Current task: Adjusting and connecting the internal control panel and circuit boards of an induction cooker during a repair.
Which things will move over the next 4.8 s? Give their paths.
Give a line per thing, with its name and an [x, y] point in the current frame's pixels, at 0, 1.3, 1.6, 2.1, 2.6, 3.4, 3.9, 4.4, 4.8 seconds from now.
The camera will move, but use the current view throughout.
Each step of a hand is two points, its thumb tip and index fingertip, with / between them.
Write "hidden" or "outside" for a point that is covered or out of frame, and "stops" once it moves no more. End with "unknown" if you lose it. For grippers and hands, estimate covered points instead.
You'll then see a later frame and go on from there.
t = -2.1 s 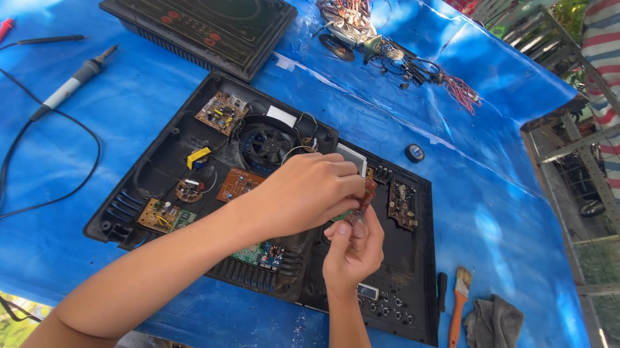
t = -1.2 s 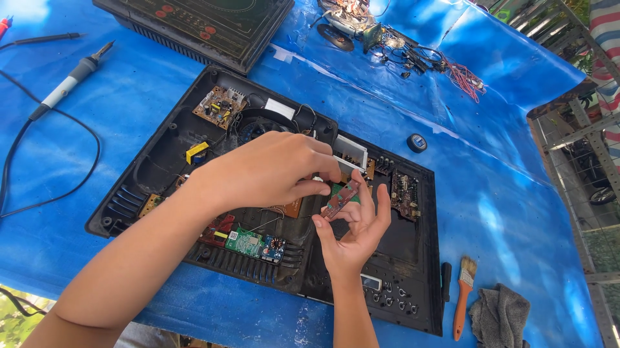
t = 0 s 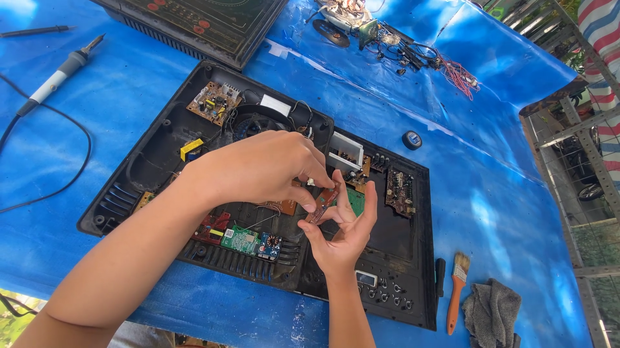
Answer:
left hand: [314, 210]/[325, 193] [316, 195]/[316, 198] [315, 196]/[314, 199] [317, 199]/[319, 198] [320, 192]/[307, 202] [331, 200]/[323, 203] [327, 195]/[316, 202] [322, 192]/[339, 177] [322, 159]/[288, 171]
right hand: [299, 218]/[377, 181] [299, 220]/[378, 182] [298, 220]/[376, 182] [297, 218]/[370, 186] [308, 218]/[370, 188] [311, 218]/[373, 186] [313, 217]/[357, 182] [314, 216]/[345, 190] [316, 223]/[344, 196]

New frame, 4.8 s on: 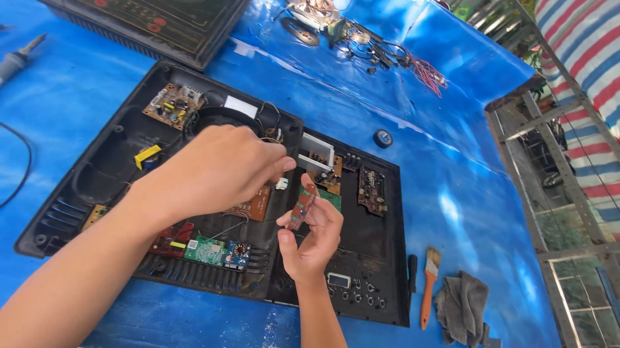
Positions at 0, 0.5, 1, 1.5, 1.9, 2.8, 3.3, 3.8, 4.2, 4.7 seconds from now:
small reddish-brown circuit board: [302, 206] [308, 195] [308, 191] [304, 193] [297, 192] [306, 197] [302, 197] stops
left hand: [286, 164]/[252, 178] [293, 191]/[301, 182] [285, 175]/[285, 182] [286, 183]/[284, 185] [293, 201]/[287, 181] [285, 195]/[287, 189] [278, 191]/[283, 188] stops
right hand: [283, 230]/[311, 201] [318, 216]/[304, 203] [314, 206]/[309, 193] stops

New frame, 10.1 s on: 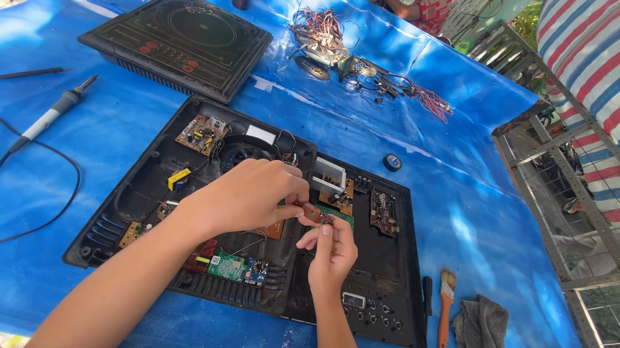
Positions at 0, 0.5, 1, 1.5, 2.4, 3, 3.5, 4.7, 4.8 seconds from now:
left hand: [299, 211]/[294, 210] [303, 209]/[293, 206] [307, 208]/[305, 204] [305, 203]/[304, 205] [306, 195]/[304, 199] [312, 216]/[322, 213] [311, 202]/[326, 199] [315, 214]/[314, 207] [315, 214]/[311, 209]
right hand: [325, 227]/[314, 219] [328, 227]/[318, 217] [330, 221]/[329, 214] [318, 215]/[336, 199] [308, 224]/[331, 210] [331, 224]/[318, 204] [338, 219]/[324, 202] [323, 223]/[321, 212] [321, 223]/[319, 212]

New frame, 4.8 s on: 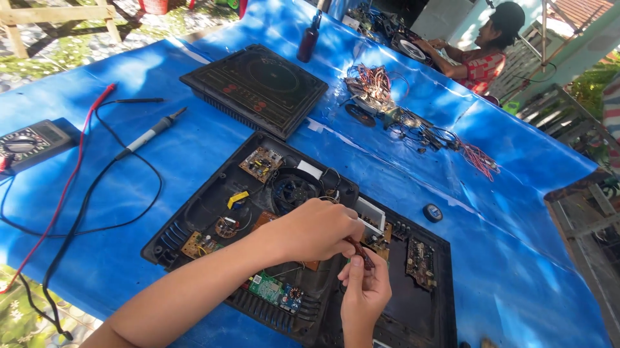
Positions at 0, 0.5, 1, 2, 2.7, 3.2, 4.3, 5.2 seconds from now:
small reddish-brown circuit board: [361, 254] [354, 257] [359, 270] [360, 271] [357, 279] [359, 279] [355, 282] [352, 280]
left hand: [353, 249]/[349, 243] [338, 235]/[345, 242] [340, 245]/[337, 257] [351, 243]/[344, 256] [348, 253]/[352, 266] [350, 254]/[354, 266] [348, 261]/[352, 274] [344, 258]/[348, 270]
right hand: [356, 259]/[355, 249] [353, 259]/[353, 250] [348, 261]/[352, 268] [346, 263]/[353, 269] [339, 264]/[355, 279] [338, 266]/[357, 279] [336, 265]/[352, 279] [332, 265]/[351, 288]

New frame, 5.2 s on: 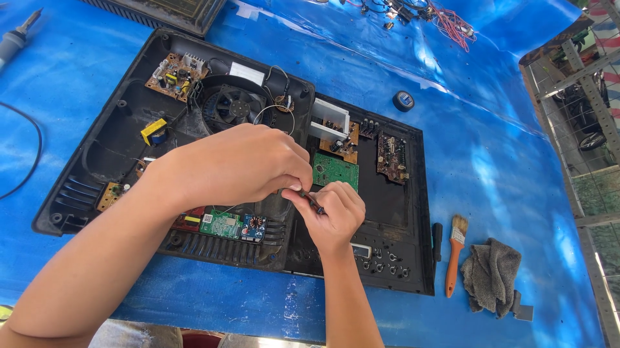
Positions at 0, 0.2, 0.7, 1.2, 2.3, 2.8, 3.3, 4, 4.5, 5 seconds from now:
small reddish-brown circuit board: [312, 202] [311, 203] [312, 202] [313, 205] [320, 204] [320, 196] [323, 193] [327, 190] stops
left hand: [296, 181]/[303, 193] [298, 182]/[304, 194] [293, 179]/[302, 186] [296, 183]/[294, 196] [303, 185]/[300, 190] [307, 197]/[312, 192] [308, 189]/[307, 187] stops
right hand: [287, 189]/[313, 209] [287, 190]/[313, 209] [289, 194]/[313, 212] [290, 197]/[316, 214] [305, 194]/[313, 198] [310, 198]/[317, 193] [314, 199]/[320, 185] [325, 194]/[329, 178] stops

